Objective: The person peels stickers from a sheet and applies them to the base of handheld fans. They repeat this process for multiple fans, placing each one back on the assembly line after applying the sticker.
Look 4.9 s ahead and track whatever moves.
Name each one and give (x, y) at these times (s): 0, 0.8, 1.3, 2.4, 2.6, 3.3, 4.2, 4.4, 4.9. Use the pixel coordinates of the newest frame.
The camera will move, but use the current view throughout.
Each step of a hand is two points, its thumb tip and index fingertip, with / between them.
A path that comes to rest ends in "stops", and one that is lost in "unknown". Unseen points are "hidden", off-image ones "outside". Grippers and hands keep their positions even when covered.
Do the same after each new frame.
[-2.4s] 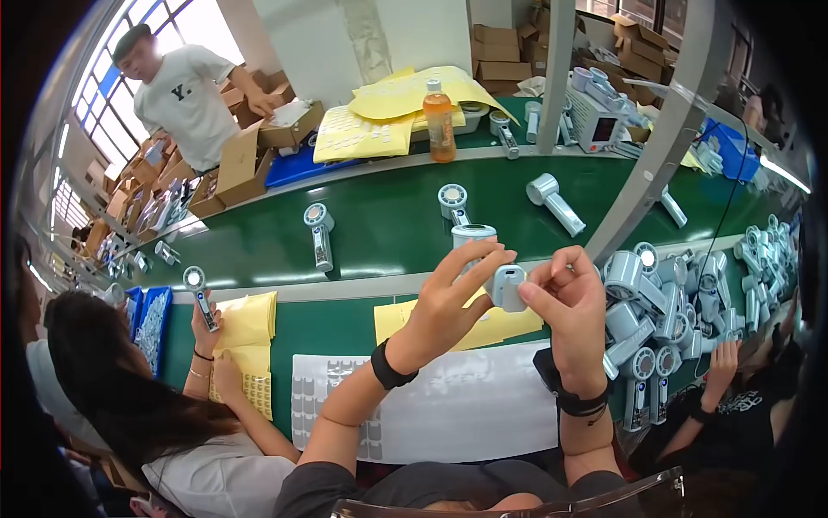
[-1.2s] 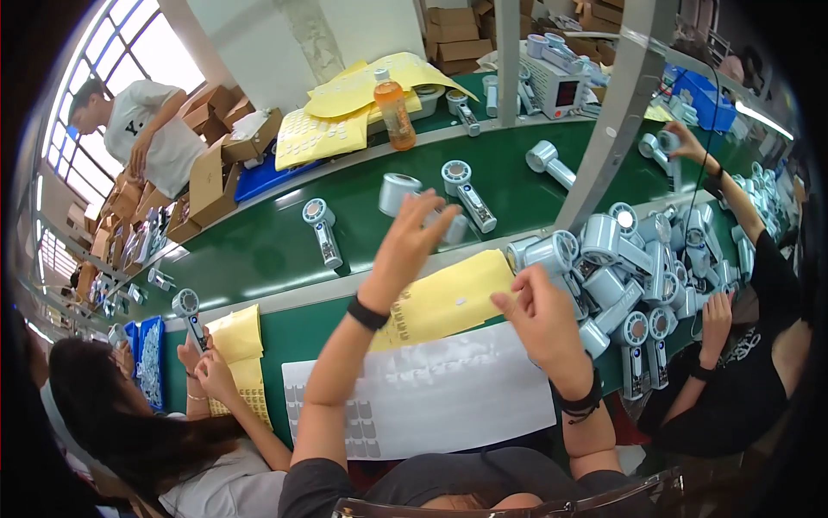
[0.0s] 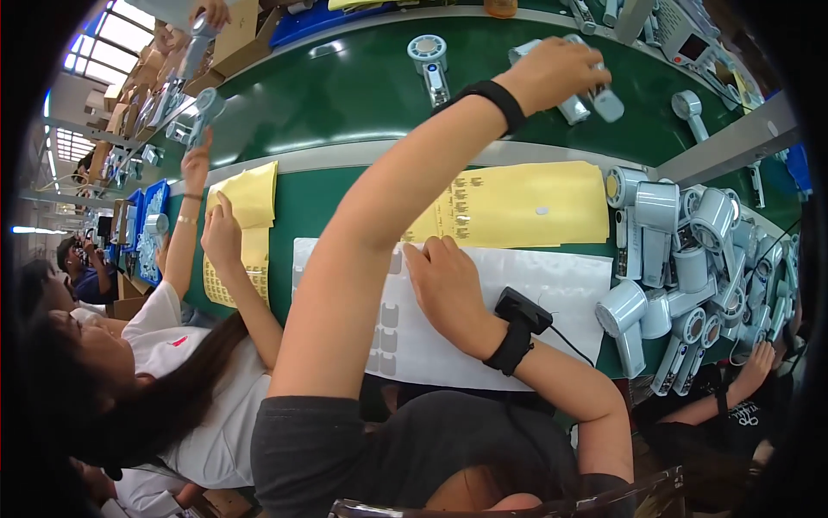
light blue handheld fan: (590, 82) (348, 61) (390, 21) (632, 175) (627, 175) (605, 145) (566, 88) stops
light blue handheld fan: (431, 67) (431, 67) (431, 67) (431, 67) (431, 67) (431, 67) (606, 49) (521, 17) (374, 54)
gray sticker: hidden hidden hidden (630, 210) (631, 212) (608, 191) hidden hidden hidden
left hand: (585, 83)/(601, 82) (317, 6)/(326, 4) (408, 13)/outside (589, 204)/(639, 163) (584, 204)/(638, 164) (579, 169)/(630, 140) (602, 67)/(608, 53) outside (323, 23)/(321, 12)
right hand: (416, 271)/(409, 251) (402, 263)/(413, 261) (398, 257)/(400, 252) (649, 207)/(681, 183) (651, 208)/(682, 184) (621, 200)/(646, 199) (430, 316)/(421, 295) (419, 319)/(401, 301) (404, 313)/(399, 302)

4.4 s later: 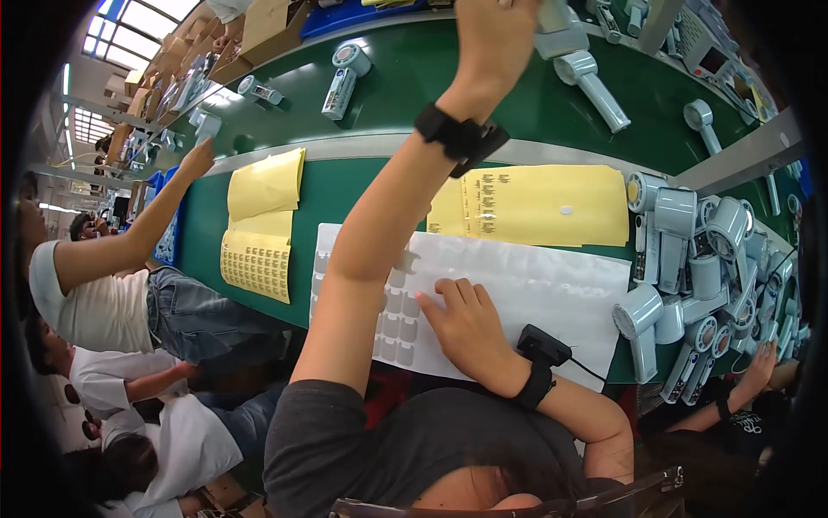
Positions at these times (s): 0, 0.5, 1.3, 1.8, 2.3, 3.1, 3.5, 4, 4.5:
light blue handheld fan: (556, 23) (407, 48) (591, 110) (620, 150) (611, 140) (590, 89) stops
light blue handheld fan: (343, 80) (343, 80) (343, 80) (343, 80) (343, 80) (462, 64) (465, 92) (474, 153) (402, 128)
gray sticker: hidden hidden (625, 207) (633, 191) (621, 192) hidden hidden hidden hidden
left hand: outside (373, 11)/(369, 2) (587, 160)/(616, 97) (605, 189)/(643, 146) (599, 190)/(641, 151) (465, 94)/(451, 62) (471, 118)/(466, 80) (481, 179)/(491, 140) (424, 126)/(364, 108)
right hand: (440, 313)/(424, 293) (426, 306)/(421, 294) (644, 202)/(672, 173) (647, 188)/(690, 169) (634, 193)/(681, 186) (554, 270)/(575, 248) (513, 289)/(531, 265) (489, 302)/(501, 284) (433, 318)/(427, 303)

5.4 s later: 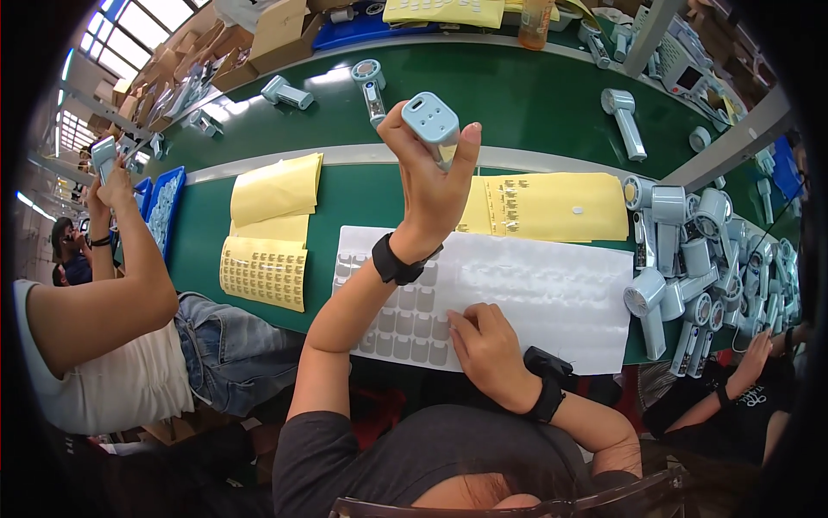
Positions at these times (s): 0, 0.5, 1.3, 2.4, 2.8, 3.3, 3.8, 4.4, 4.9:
light blue handheld fan: (431, 127) (532, 166) (662, 209) (701, 221) (706, 221) (624, 130) (675, 133) stops
light blue handheld fan: (370, 88) (370, 88) (370, 88) (370, 88) (370, 88) (370, 88) (546, 85) (568, 149) (569, 264)
light blue handheld fan: (286, 93) (286, 93) (286, 93) (286, 93) (286, 93) (286, 93) (425, 54) (461, 67) (508, 252)
gray sticker: (441, 330) (472, 329) (645, 233) (650, 243) (651, 243) hidden hidden hidden hidden
left hand: (477, 130)/(418, 105) (521, 191)/(502, 138) (553, 233)/(581, 196) (570, 244)/(592, 207) (570, 244)/(591, 208) (583, 166)/(614, 161) (455, 88)/(477, 63) (442, 103)/(466, 79) (485, 283)/(541, 286)
right hand: (453, 333)/(452, 323) (465, 326)/(470, 319) (594, 229)/(615, 187) (613, 240)/(632, 204) (609, 241)/(632, 207) (606, 228)/(612, 229) (536, 140)/(546, 128) (556, 203)/(569, 189) (561, 321)/(568, 309)

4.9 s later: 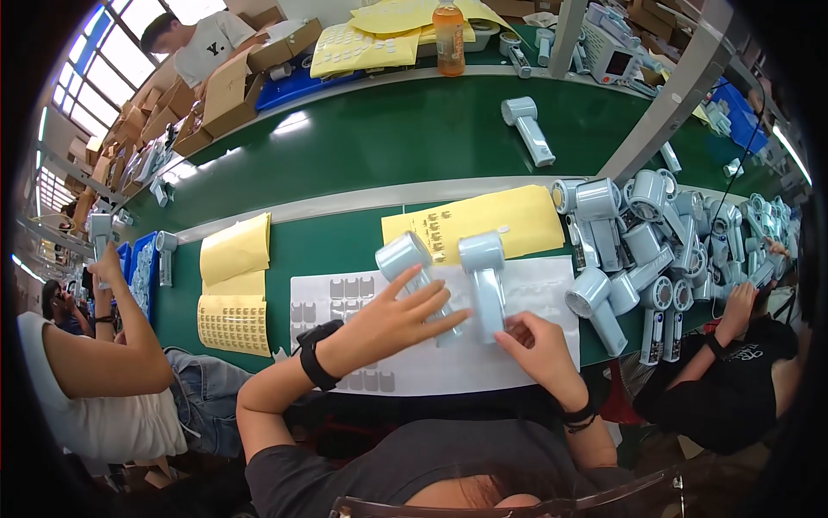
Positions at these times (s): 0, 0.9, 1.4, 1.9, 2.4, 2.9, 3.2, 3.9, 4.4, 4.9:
light blue handheld fan: (485, 282) (497, 299) stops
light blue handheld fan: (417, 282) (437, 306) (445, 310) (458, 312) stops
small printed label sticker: hidden (445, 215) (445, 215) (445, 215) (448, 220) (466, 230) (513, 345) (511, 348) (516, 344) (516, 344)
left hand: (419, 312)/(470, 306) (428, 346)/(467, 323) (407, 317)/(446, 291) (455, 264)/(436, 267) (437, 268)/(445, 236) (442, 268)/(450, 241) (436, 261)/(449, 237) (435, 261)/(447, 238) (441, 270)/(456, 240) (438, 272)/(452, 241)
right hand: (504, 335)/(512, 323) (501, 229)/(510, 227) (510, 223)/(518, 223) (468, 211)/(478, 208) (452, 214)/(461, 209) (475, 227)/(484, 224) (525, 338)/(535, 329) (520, 342)/(528, 335) (453, 214)/(463, 211) (437, 214)/(449, 213)

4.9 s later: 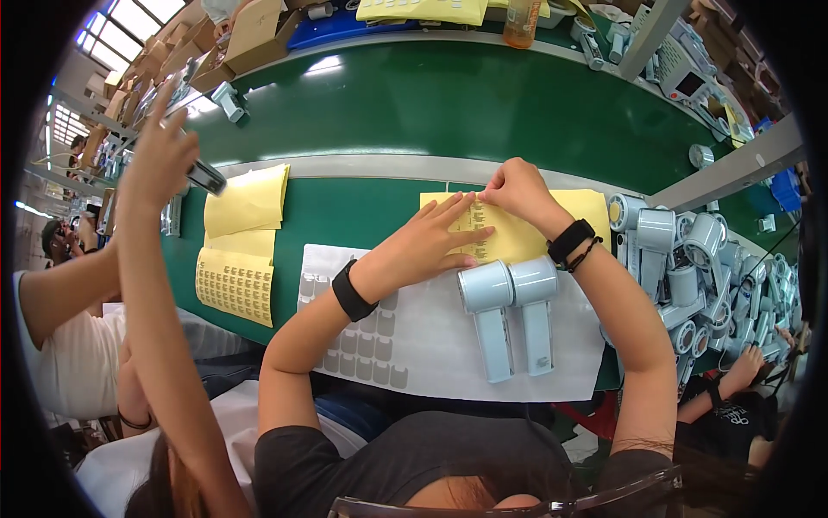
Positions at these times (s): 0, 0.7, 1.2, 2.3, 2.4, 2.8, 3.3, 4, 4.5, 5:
light blue handheld fan: (489, 316) (489, 316) (489, 316) (489, 316) (489, 316) (489, 316) (489, 316) (489, 316) (496, 311) (518, 374)
small printed label sticker: (477, 198) (513, 337) (499, 370) (502, 377) (502, 377) (502, 377) (502, 377) (502, 377) hidden hidden
gray sticker: hidden hidden hidden hidden hidden (416, 477) (417, 464) outside (615, 486) (644, 508)
left hand: (473, 264)/(494, 233) (478, 229)/(490, 210) (509, 258)/(504, 214) (550, 337)/(556, 262) (548, 382)/(562, 321) (423, 493)/(426, 488) (385, 422)/(387, 416) (433, 387)/(465, 374) (493, 352)/(525, 334) (515, 378)/(540, 361)
right hand: (481, 196)/(494, 197) (522, 329)/(535, 321) (504, 365)/(512, 356) (565, 194)/(565, 189) (571, 202)/(569, 190) (417, 370)/(418, 368) (401, 359)/(406, 355) (507, 395)/(514, 389) (586, 406)/(597, 401) (575, 409)/(602, 373)

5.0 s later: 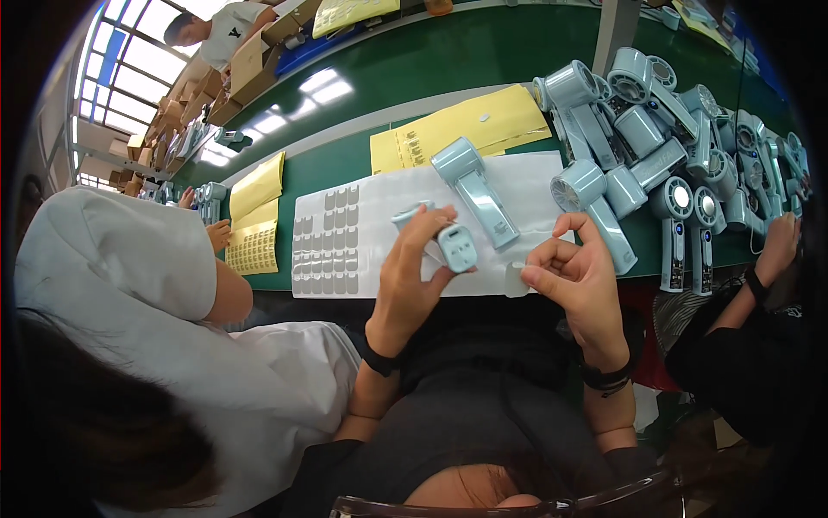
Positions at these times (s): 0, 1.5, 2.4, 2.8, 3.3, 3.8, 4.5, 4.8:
light blue handheld fan: (475, 189) (475, 189) (465, 265) (302, 299) (296, 278) (319, 266) (337, 257) (345, 254)
light blue handheld fan: (440, 236) (425, 110) (403, 47) stops
gray sticker: hidden hidden hidden hidden hidden (340, 238) (342, 266) (352, 264)
left hand: (463, 261)/(453, 214) (452, 152)/(471, 111) (480, 279)/(493, 217) (319, 300)/(288, 279) (316, 270)/(284, 262) (347, 267)/(306, 247) unknown
right hand: (525, 274)/(552, 231) (497, 269)/(522, 246) (472, 276)/(482, 229) (379, 242)/(369, 227) (371, 240)/(369, 232) (343, 226)/(348, 223) (342, 260)/(364, 213) (340, 259)/(363, 213)

